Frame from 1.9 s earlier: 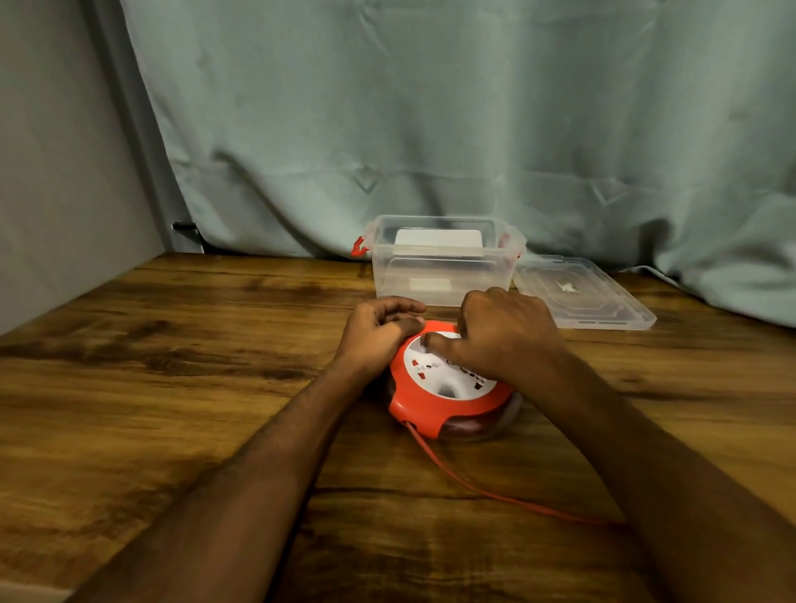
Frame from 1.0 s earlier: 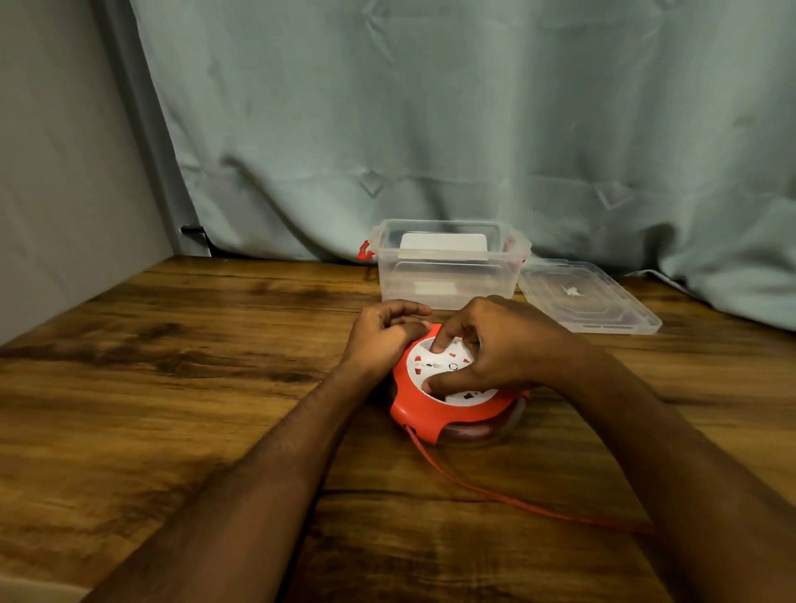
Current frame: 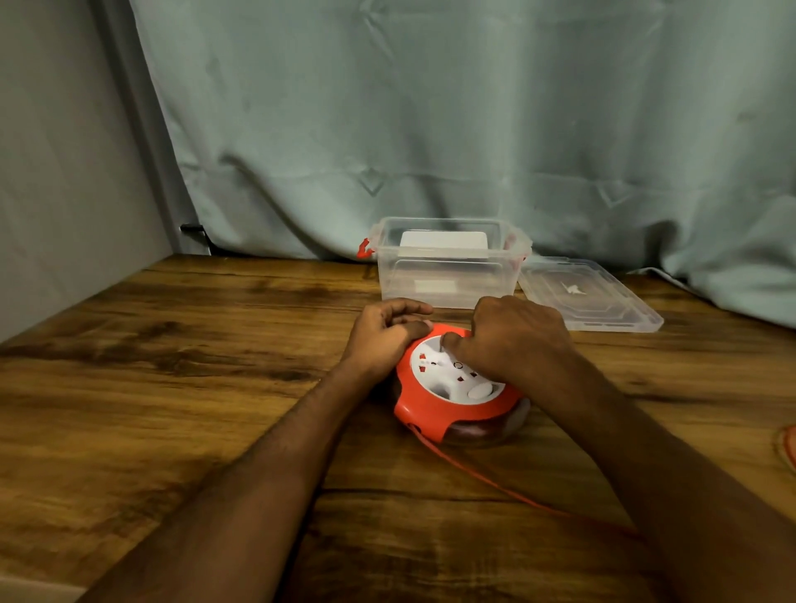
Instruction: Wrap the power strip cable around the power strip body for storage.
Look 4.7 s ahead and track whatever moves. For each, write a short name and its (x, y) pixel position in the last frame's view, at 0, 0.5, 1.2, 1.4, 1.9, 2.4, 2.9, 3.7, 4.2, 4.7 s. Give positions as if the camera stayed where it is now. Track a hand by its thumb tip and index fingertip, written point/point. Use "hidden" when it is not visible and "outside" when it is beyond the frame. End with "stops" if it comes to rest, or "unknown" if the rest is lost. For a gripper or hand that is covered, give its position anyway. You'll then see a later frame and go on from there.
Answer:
right hand: (439, 327)/(475, 317) (436, 373)/(425, 343) (415, 371)/(444, 338) (409, 354)/(465, 326) (429, 329)/(467, 319) (431, 383)/(423, 339) (412, 357)/(465, 335) (434, 372)/(430, 341) (414, 360)/(462, 340) (430, 328)/(466, 317)

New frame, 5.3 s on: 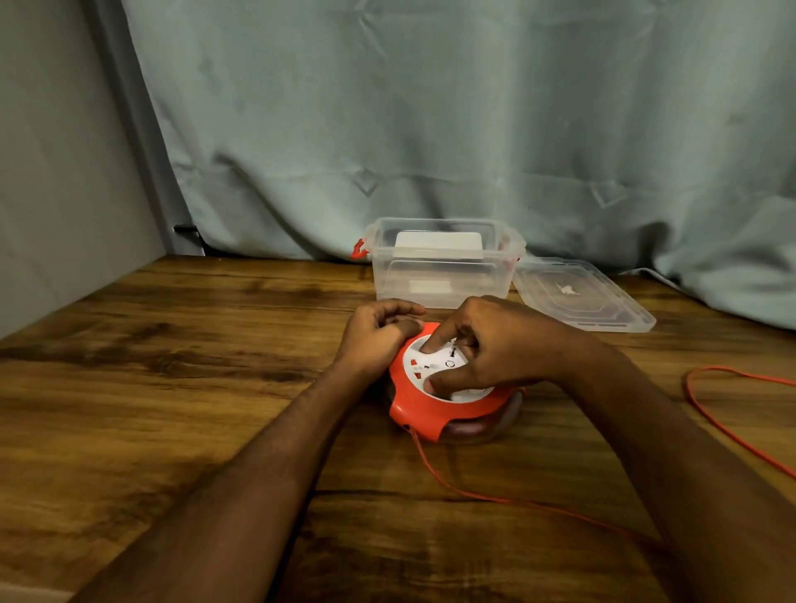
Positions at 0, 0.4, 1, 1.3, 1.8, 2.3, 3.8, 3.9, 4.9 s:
right hand: (428, 380)/(416, 347) (413, 369)/(441, 338) (424, 329)/(464, 318) (437, 366)/(435, 344) (423, 384)/(425, 342) (412, 343)/(460, 327) (413, 341)/(461, 327) (419, 336)/(461, 323) (406, 358)/(461, 340)

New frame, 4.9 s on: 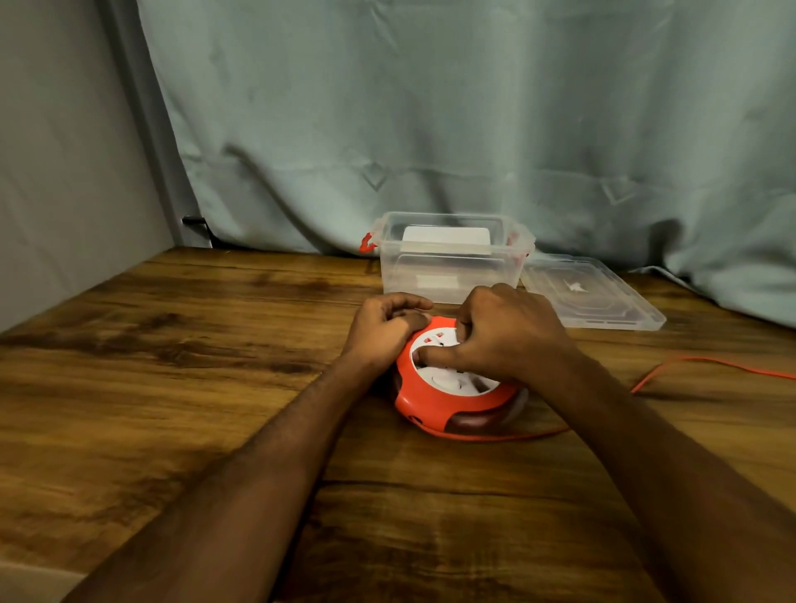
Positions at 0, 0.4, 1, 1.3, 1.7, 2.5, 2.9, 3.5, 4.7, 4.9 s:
right hand: (414, 351)/(469, 334) (431, 324)/(470, 313) (433, 375)/(428, 334) (421, 358)/(459, 337) (429, 324)/(474, 317) (432, 375)/(435, 334) (420, 335)/(475, 320) (436, 371)/(431, 335) (443, 367)/(423, 340) (448, 373)/(422, 343)

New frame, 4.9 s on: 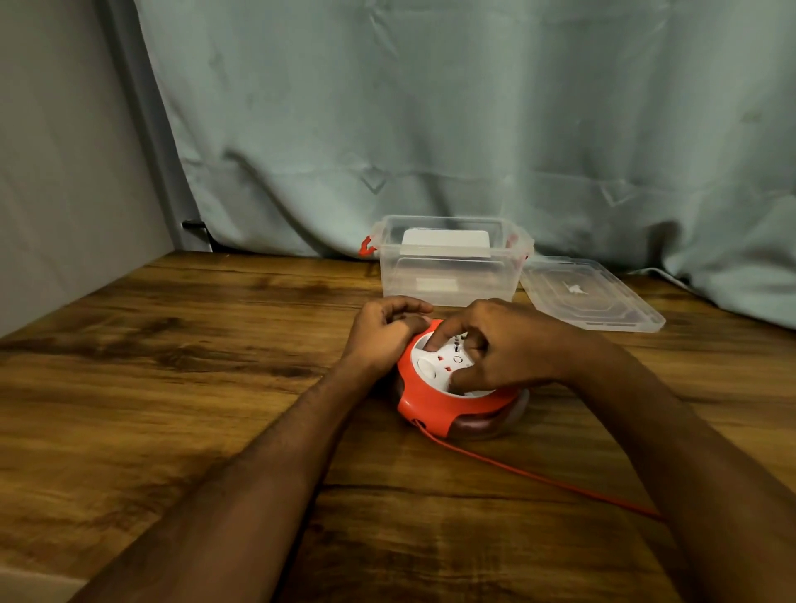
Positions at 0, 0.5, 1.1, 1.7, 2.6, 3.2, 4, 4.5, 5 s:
right hand: (448, 376)/(422, 346) (444, 379)/(424, 346) (425, 334)/(476, 318) (442, 380)/(429, 342) (420, 341)/(469, 323) (444, 369)/(432, 345) (420, 355)/(466, 337) (431, 328)/(471, 313) (439, 383)/(424, 342)

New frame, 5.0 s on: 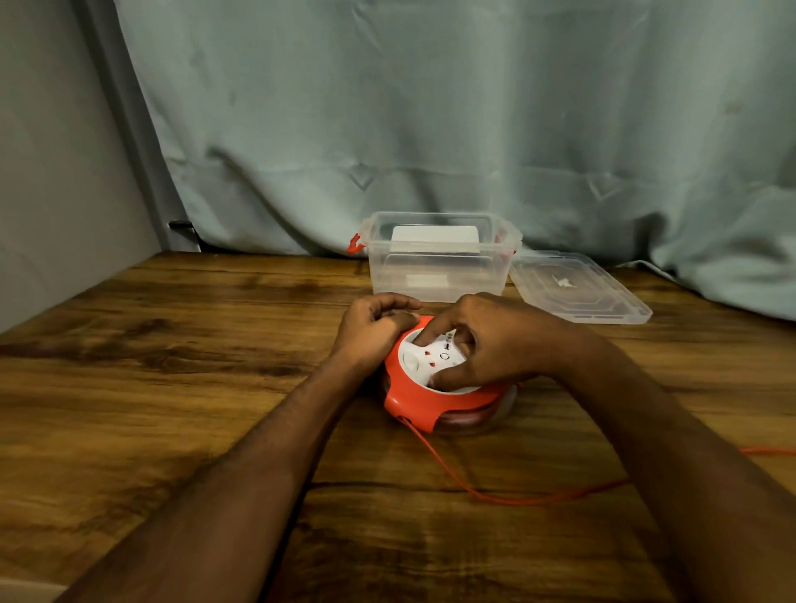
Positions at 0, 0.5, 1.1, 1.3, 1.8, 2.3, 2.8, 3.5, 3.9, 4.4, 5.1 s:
right hand: (428, 378)/(413, 338) (405, 355)/(450, 336) (410, 328)/(459, 314) (416, 324)/(456, 311) (426, 373)/(413, 334) (419, 370)/(420, 329) (407, 353)/(452, 331) (439, 318)/(461, 308) (437, 375)/(413, 344) (418, 374)/(417, 331) (407, 342)/(457, 318)

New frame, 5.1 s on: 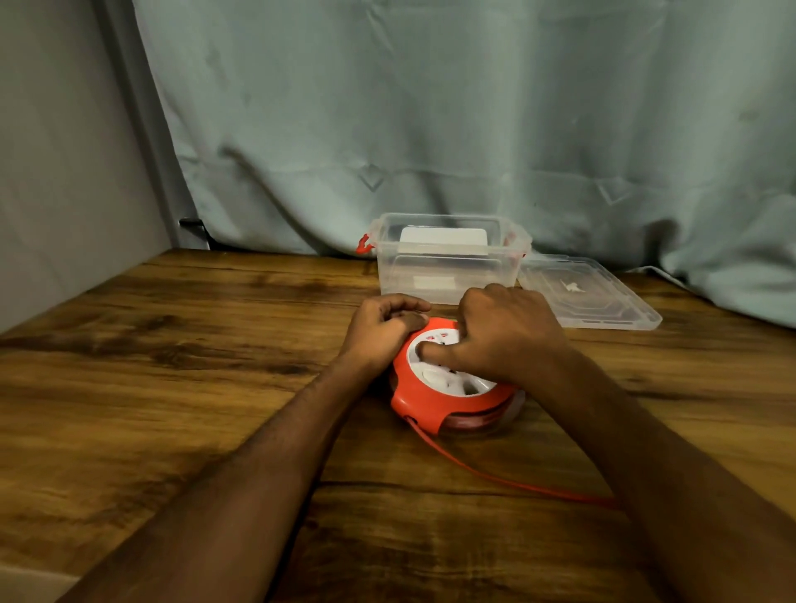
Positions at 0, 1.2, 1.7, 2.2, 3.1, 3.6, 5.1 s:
right hand: (416, 343)/(466, 321) (428, 373)/(431, 334) (415, 347)/(466, 323) (427, 333)/(456, 324) (418, 368)/(446, 334) (420, 332)/(464, 322) (414, 357)/(462, 340)

